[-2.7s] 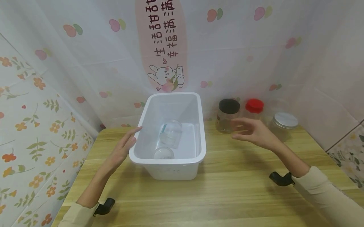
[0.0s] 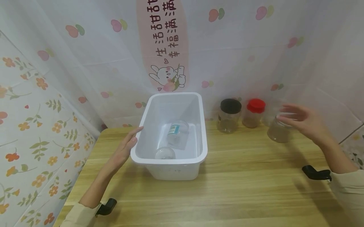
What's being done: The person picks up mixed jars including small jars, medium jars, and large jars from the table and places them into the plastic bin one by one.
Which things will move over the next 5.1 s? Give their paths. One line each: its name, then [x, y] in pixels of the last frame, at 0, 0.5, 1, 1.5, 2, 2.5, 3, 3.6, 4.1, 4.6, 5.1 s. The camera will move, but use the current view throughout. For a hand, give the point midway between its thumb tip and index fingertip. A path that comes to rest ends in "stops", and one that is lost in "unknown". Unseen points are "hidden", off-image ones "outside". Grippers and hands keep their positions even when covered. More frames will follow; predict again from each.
clear jar with silver lid: [282, 127] [282, 127] [282, 127] [282, 127] [283, 128] [283, 128] [283, 127] [279, 126] [273, 126] [265, 126] [259, 125]
right hand: [285, 113] [297, 112] [301, 113] [298, 118] [288, 121] [290, 121] [290, 120] [288, 119] [281, 119] [272, 119] [265, 118]

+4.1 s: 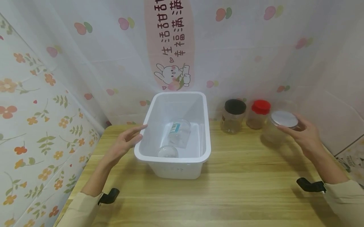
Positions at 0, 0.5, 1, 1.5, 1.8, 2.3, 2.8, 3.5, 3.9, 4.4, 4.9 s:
clear jar with silver lid: [279, 127] [270, 127] [264, 126] [259, 126] [257, 125] [252, 123] [249, 122] [248, 120] [245, 119] [239, 117] [234, 114]
right hand: [287, 120] [277, 121] [270, 120] [264, 119] [261, 118] [257, 117] [253, 115] [252, 113] [250, 112] [244, 110] [238, 108]

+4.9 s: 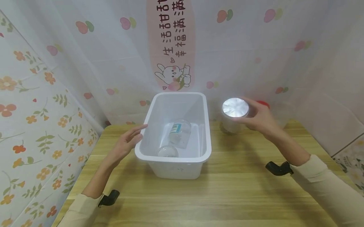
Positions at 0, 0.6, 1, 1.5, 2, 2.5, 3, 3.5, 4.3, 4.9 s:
clear jar with silver lid: [234, 115] [231, 108] [225, 103] [218, 101] [210, 99] [195, 103] [187, 111] [185, 121] [188, 142] [188, 142]
right hand: [238, 108] [230, 100] [225, 96] [218, 93] [209, 91] [192, 95] [178, 104] [176, 117] [175, 128] [187, 128]

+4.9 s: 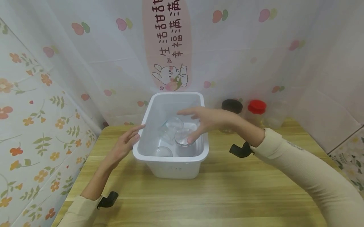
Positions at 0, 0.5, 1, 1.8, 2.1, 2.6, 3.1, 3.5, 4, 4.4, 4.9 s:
right hand: [183, 128] [201, 122] [220, 120] [230, 129] [232, 130] [240, 131] [254, 132] [262, 131] [272, 129] [279, 125] [286, 120]

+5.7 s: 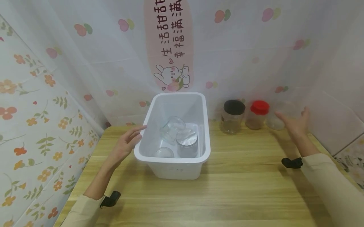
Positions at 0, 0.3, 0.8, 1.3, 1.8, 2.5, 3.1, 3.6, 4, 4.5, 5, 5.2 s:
frosted translucent plastic jar: [280, 115] [280, 115] [280, 115] [282, 116] [285, 117] [282, 118] [279, 117] [280, 117] [276, 117] [271, 118] [266, 118] [264, 117]
right hand: [296, 109] [294, 108] [290, 107] [294, 108] [297, 109] [294, 110] [289, 109] [292, 109] [288, 108] [284, 109] [278, 108] [276, 108]

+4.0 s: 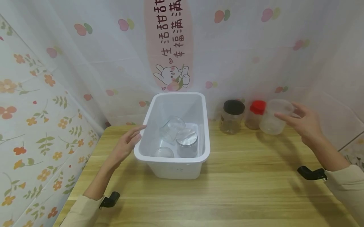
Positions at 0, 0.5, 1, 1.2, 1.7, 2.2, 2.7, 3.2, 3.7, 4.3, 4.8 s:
frosted translucent plastic jar: [276, 117] [271, 117] [265, 117] [264, 117] [259, 117] [255, 116] [248, 116] [245, 117] [242, 116] [236, 116] [233, 115]
right hand: [288, 108] [283, 109] [277, 108] [275, 108] [268, 108] [262, 107] [254, 108] [250, 109] [246, 108] [239, 109] [235, 108]

